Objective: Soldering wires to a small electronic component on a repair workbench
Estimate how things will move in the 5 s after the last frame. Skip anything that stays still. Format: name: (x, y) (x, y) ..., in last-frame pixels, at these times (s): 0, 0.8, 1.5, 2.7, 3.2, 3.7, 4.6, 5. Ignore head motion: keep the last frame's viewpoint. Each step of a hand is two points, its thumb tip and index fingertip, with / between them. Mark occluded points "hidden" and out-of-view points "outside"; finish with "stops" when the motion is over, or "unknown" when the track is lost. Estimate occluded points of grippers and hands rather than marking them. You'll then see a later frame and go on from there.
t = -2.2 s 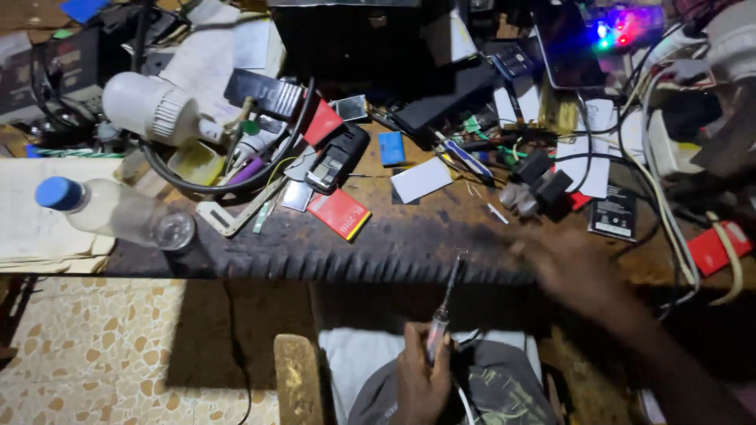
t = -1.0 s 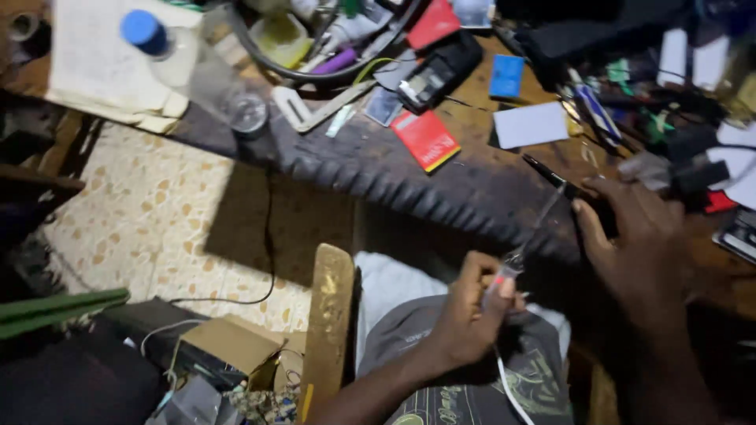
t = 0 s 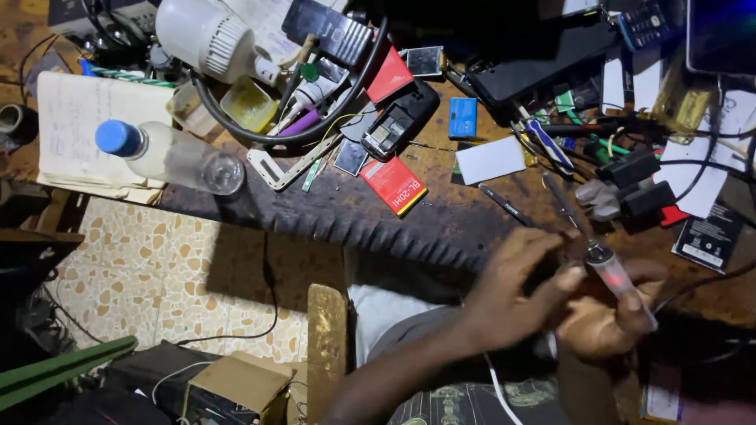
soldering iron with translucent handle: (605, 262) (568, 256) (562, 271) (544, 267) (543, 260) (539, 262) (532, 261) (530, 259)
left hand: (561, 275)/(567, 248) (435, 204)/(426, 200) (473, 209)/(477, 198) (439, 225)/(443, 206) (442, 221)/(437, 208) (443, 215)/(436, 209) (445, 206)/(433, 214) (445, 203)/(434, 211)
right hand: (620, 294)/(616, 275) (592, 288)/(599, 261) (569, 286)/(593, 275) (547, 277)/(560, 260) (547, 274)/(556, 256) (542, 274)/(551, 256) (535, 273)/(543, 254) (533, 274)/(538, 253)

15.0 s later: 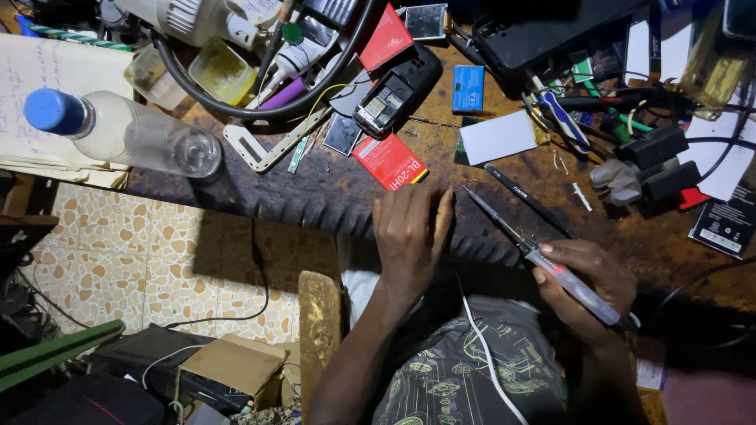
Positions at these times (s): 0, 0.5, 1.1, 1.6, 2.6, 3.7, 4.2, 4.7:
soldering iron with translucent handle: (536, 256) (536, 255) (537, 257) (539, 257) (554, 255) (567, 231) (535, 244) (531, 248)
left hand: (449, 193)/(440, 190) (450, 192)/(441, 192) (449, 192)/(440, 194) (448, 194)/(441, 193) (447, 199)/(442, 198) (493, 267)/(492, 265) (491, 274)/(489, 274) (469, 269)/(467, 265)
right hand: (537, 269)/(546, 251) (540, 266)/(549, 253) (538, 269)/(548, 251) (540, 267)/(551, 252) (569, 284)/(572, 252) (533, 254)/(552, 258) (507, 273)/(523, 268) (512, 280)/(522, 270)

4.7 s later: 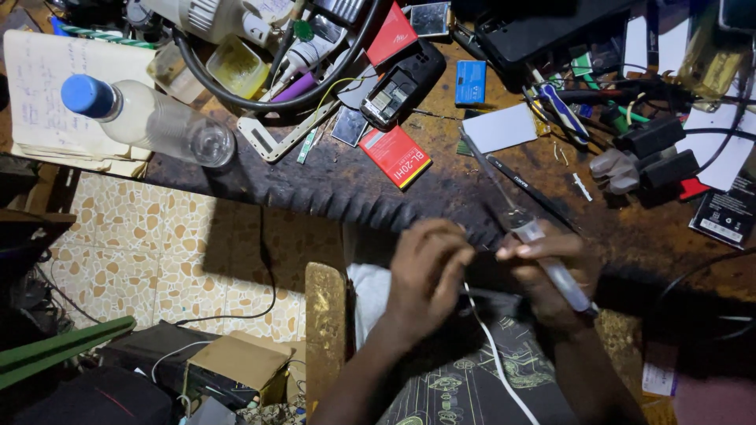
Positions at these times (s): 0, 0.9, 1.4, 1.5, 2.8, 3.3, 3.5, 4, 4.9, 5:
soldering iron with translucent handle: (527, 231) (538, 215) (477, 193) (470, 191) (437, 182) (446, 168) (489, 148) (433, 193) (437, 203) (438, 206)
red BL-20HI phone battery: (395, 156) (398, 163) (400, 179) (401, 180) (400, 179) (403, 180) (403, 180) (403, 189) (409, 200) (406, 201)
left hand: (467, 250)/(465, 246) (401, 196)/(397, 191) (396, 210)/(391, 210) (403, 213)/(393, 211) (406, 232)/(409, 225) (396, 235)/(405, 223) (395, 232)/(404, 221) (394, 234)/(399, 225) (386, 224)/(389, 220) (376, 210)/(384, 212)
right hand: (509, 263)/(519, 252) (532, 240)/(517, 240) (448, 225)/(448, 212) (444, 221)/(442, 210) (423, 217)/(416, 202) (441, 201)/(441, 180) (461, 188)/(462, 162) (418, 231)/(417, 205) (427, 239)/(417, 219) (427, 233)/(417, 224)

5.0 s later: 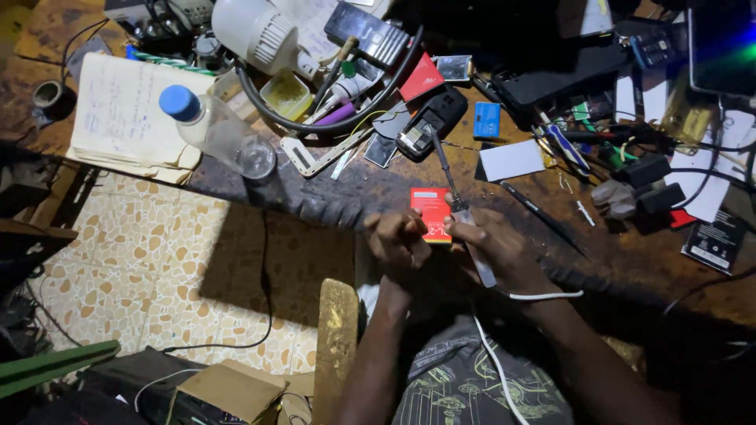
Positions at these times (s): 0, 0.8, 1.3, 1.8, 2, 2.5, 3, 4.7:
soldering iron with translucent handle: (463, 217) (528, 145) (520, 129) (506, 161) (504, 168) (574, 195) (501, 170) (630, 237)
red BL-20HI phone battery: (431, 215) (449, 204) (463, 196) (457, 201) (461, 206) (447, 197) (459, 204) (461, 200)
short thin wire: hidden (472, 174) (468, 157) hidden hidden hidden hidden hidden
left hand: (411, 215)/(415, 220) (455, 171)/(455, 171) (454, 151)/(454, 140) (457, 177)/(457, 172) (443, 171)/(461, 173) (433, 169)/(449, 184) (440, 177)/(458, 192) (448, 181)/(457, 193)
right hand: (451, 242)/(445, 232) (478, 183)/(518, 162) (470, 157)/(507, 146) (462, 182)/(496, 176) (458, 185)/(487, 185) (548, 222)/(540, 210) (461, 196)/(485, 190) (634, 224)/(612, 228)

